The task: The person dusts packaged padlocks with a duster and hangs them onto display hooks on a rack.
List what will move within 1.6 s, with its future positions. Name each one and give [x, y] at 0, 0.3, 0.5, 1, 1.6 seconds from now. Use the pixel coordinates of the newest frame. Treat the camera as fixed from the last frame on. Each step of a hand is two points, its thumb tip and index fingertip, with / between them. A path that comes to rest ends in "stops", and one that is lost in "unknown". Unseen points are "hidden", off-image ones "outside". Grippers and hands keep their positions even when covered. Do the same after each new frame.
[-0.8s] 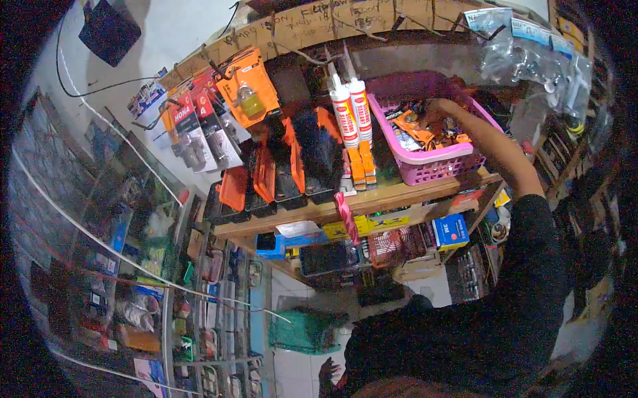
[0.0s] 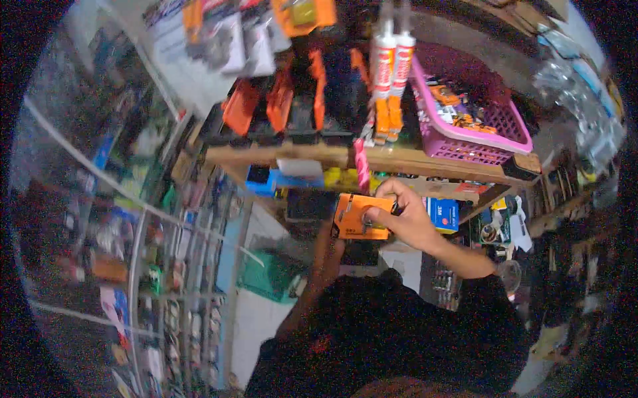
orange packaged padlock: [364, 217] [351, 223] [351, 223] [317, 244] [335, 254]
left hand: [339, 239]/[340, 225] [317, 235]/[315, 236] [280, 235]/[289, 241] [299, 238]/[316, 229] [314, 245]/[332, 235]
right hand: [372, 207]/[381, 199] [359, 219]/[366, 208] [359, 219]/[366, 210] [348, 246]/[335, 242] [373, 165]/[360, 161]

